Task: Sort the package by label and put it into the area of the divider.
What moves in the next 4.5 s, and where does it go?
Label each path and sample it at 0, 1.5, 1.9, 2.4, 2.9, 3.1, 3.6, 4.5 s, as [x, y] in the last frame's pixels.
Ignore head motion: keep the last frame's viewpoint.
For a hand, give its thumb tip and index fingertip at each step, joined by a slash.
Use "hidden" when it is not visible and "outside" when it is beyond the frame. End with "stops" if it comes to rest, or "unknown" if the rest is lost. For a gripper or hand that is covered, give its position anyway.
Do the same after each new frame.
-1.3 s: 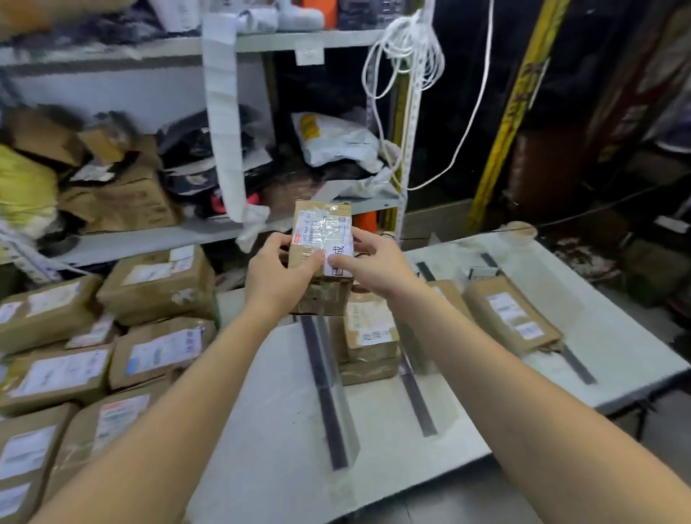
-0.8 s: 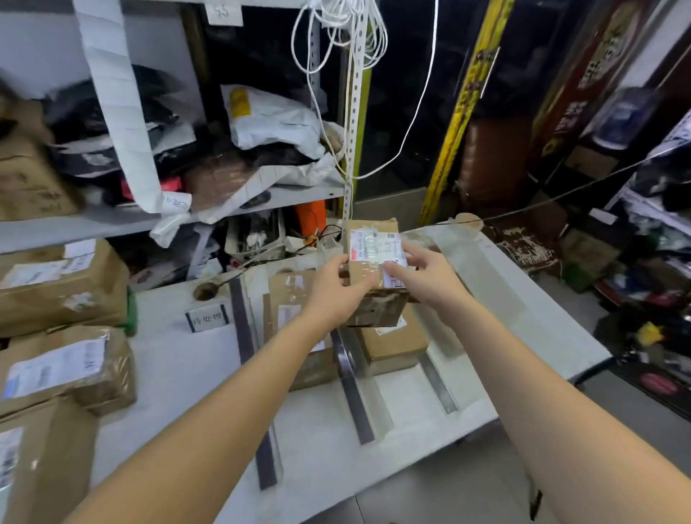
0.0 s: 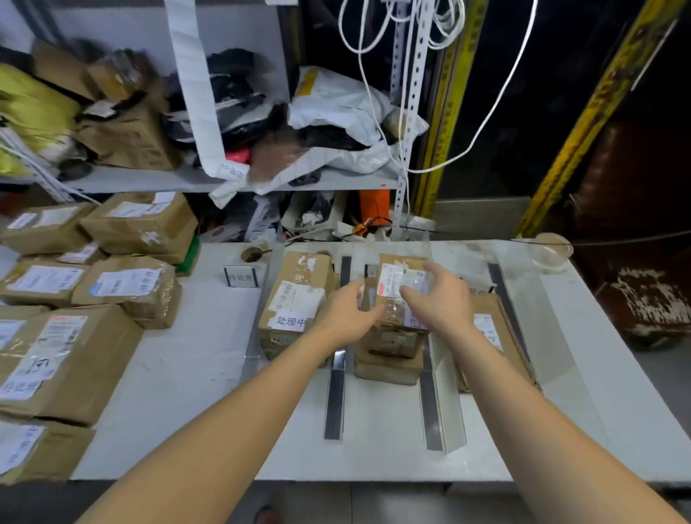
worn cardboard box with handwritten mark, labeled 待处理: [59, 362] [44, 360] [58, 362] [56, 357] [91, 329] [142, 309] [198, 307] [200, 313]
left hand: [384, 304]/[365, 279] [10, 335]/[5, 327] [39, 347]/[27, 330] [31, 345]/[32, 321] [64, 323]/[73, 286] [114, 301]/[120, 271] [175, 303]/[172, 288] [170, 301]/[169, 290]
right hand: [403, 287]/[422, 265] [80, 314]/[96, 298] [64, 337]/[93, 316] [53, 362]/[78, 335] [93, 329]/[138, 300] [147, 310]/[186, 285] [207, 305]/[224, 285] [214, 297]/[236, 276]

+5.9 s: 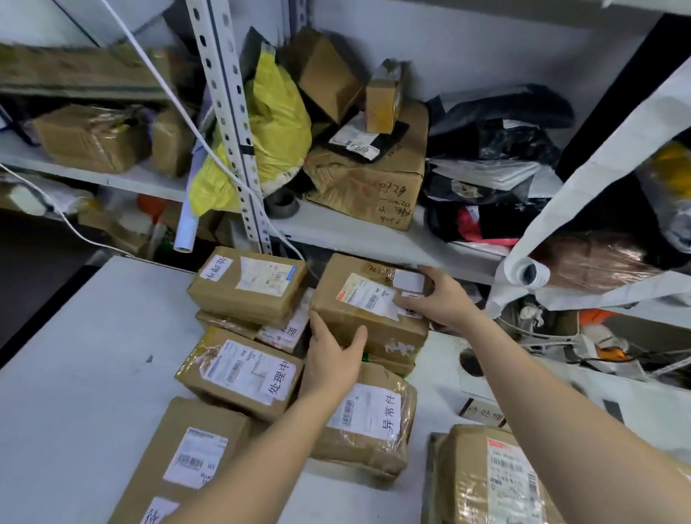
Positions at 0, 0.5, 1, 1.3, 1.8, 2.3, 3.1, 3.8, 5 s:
cardboard box with red-logo label, marked 异常件: [373, 308] [375, 317] [406, 325] [487, 358] outside outside outside outside outside
left hand: [363, 325]/[312, 307] [384, 336]/[329, 305] [398, 355]/[364, 311] [468, 378]/[434, 320] outside outside outside outside outside
right hand: [397, 300]/[416, 269] [398, 322]/[412, 300] [438, 346]/[455, 316] [524, 397]/[550, 366] outside outside outside outside outside

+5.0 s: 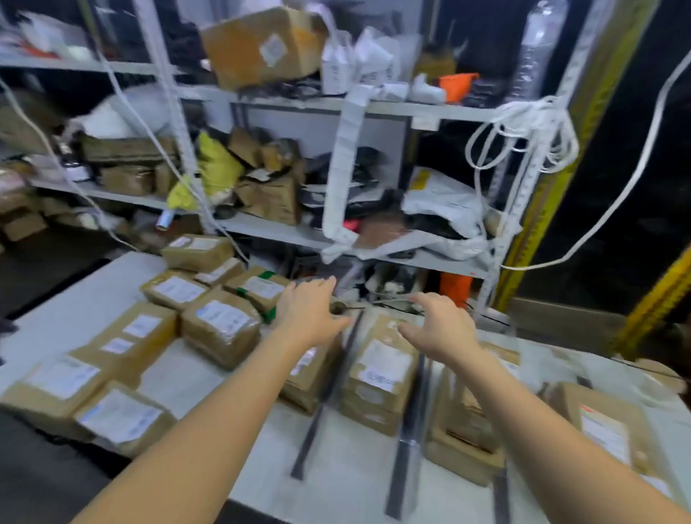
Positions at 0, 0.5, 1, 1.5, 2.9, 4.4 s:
flat cardboard box with blue-logo label, marked 处理中: [198, 252] [198, 252] [198, 252] [198, 252] [223, 259] [357, 295]
left hand: [349, 311]/[326, 272] [179, 296]/[166, 274] [148, 281]/[141, 268] [159, 264]/[156, 261] [193, 261]/[195, 248] [312, 298]/[315, 275]
right hand: [392, 320]/[401, 294] [242, 300]/[253, 278] [207, 282]/[216, 267] [198, 248]/[206, 238] [202, 259]/[225, 255] [340, 301]/[356, 288]

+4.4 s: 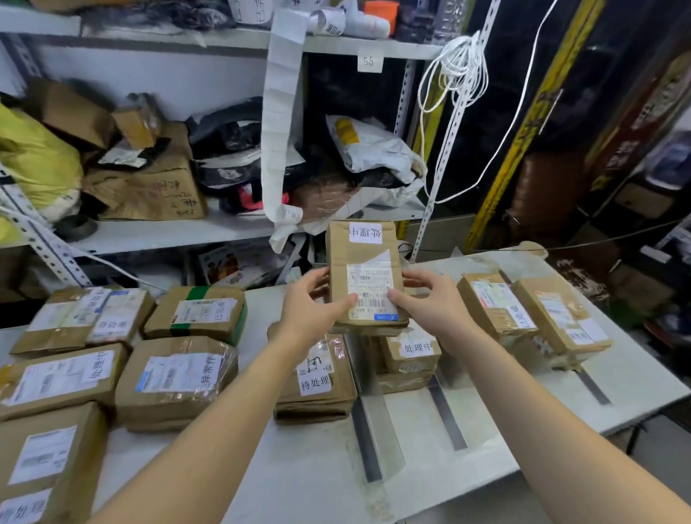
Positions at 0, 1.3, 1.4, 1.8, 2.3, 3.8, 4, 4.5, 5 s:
flat cardboard box with blue-logo label, marked 处理中: [366, 274] [397, 306] stops
cardboard box with yellow tape, labeled 处理中: [59, 380] [59, 380] [59, 380] [59, 380] [59, 380] [21, 333] [86, 316] [344, 331] [411, 344]
left hand: [356, 299]/[337, 271] [406, 312]/[389, 300] [393, 311]/[365, 300] [280, 324]/[247, 299] [45, 369]/[16, 344] outside [49, 311]/[31, 293] [315, 305]/[296, 288] [395, 323]/[376, 289]
right hand: [389, 289]/[396, 269] [432, 308]/[436, 292] [430, 299]/[432, 282] [343, 298]/[337, 273] [150, 335]/[153, 307] [86, 331]/[118, 291] [152, 320]/[181, 281] [380, 347]/[398, 326] [445, 373]/[452, 362]

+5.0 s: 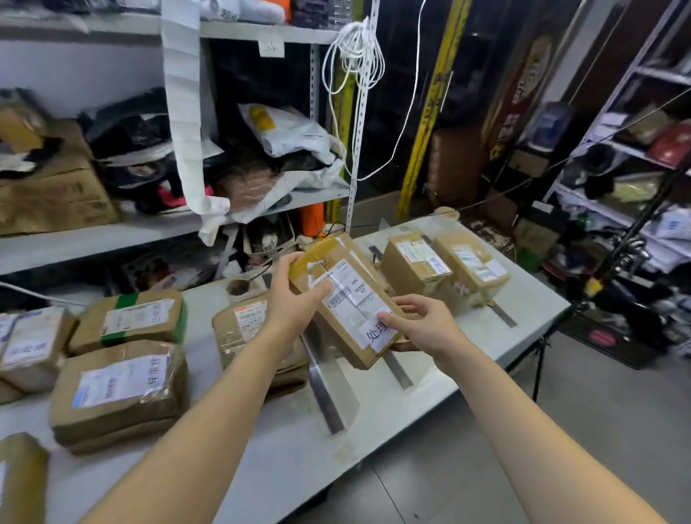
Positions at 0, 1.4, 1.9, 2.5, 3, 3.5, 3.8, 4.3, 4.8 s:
cardboard box with yellow tape, labeled 处理中: [347, 299] [410, 380] [388, 387] [388, 377] stops
small narrow box labeled 待处理: [38, 346] [38, 346] [38, 346] [38, 346] [38, 346] [38, 346] [38, 346] [40, 340] [18, 334]
left hand: [330, 284]/[308, 256] [415, 381]/[390, 355] [395, 396]/[378, 375] [379, 362]/[350, 346] [189, 397]/[140, 368] outside outside [26, 362]/[22, 351] [15, 355]/outside
right hand: [378, 318]/[384, 308] [437, 377]/[427, 355] [407, 382]/[401, 361] [392, 348]/[384, 320] [269, 347]/[251, 316] [63, 378]/[71, 343] [25, 360]/[44, 334] [22, 360]/[39, 349] [9, 357]/[22, 335]

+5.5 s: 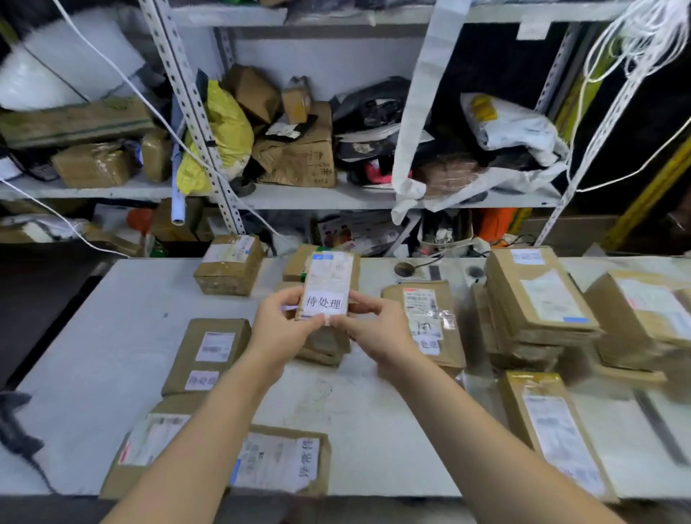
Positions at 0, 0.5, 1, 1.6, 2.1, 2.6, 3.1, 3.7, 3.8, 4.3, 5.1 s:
small narrow box labeled 待处理: [327, 292] [383, 383] [423, 438] [437, 416] [429, 426] [429, 426] [429, 426] [429, 426] [429, 426] [429, 426] hidden
taped cardboard box with blue-logo label, marked 异常件: [324, 346] [324, 346] [324, 346] [324, 346] [324, 346] [313, 321] [308, 328] [304, 310] [309, 306] [413, 292] outside
left hand: [326, 320]/[314, 290] [393, 426]/[371, 387] [425, 482]/[412, 434] [447, 451]/[422, 411] [317, 356]/[296, 336] [294, 328]/[282, 338] [289, 325]/[269, 321] [290, 323]/[263, 295] [294, 316]/[268, 287] [422, 310]/[379, 268] outside
right hand: [327, 320]/[334, 296] [395, 427]/[402, 389] [438, 485]/[440, 446] [454, 441]/[456, 409] [375, 346]/[374, 316] [318, 289]/[323, 273] [310, 313]/[319, 292] [303, 305]/[314, 275] [308, 303]/[323, 273] [450, 310]/[473, 268] outside

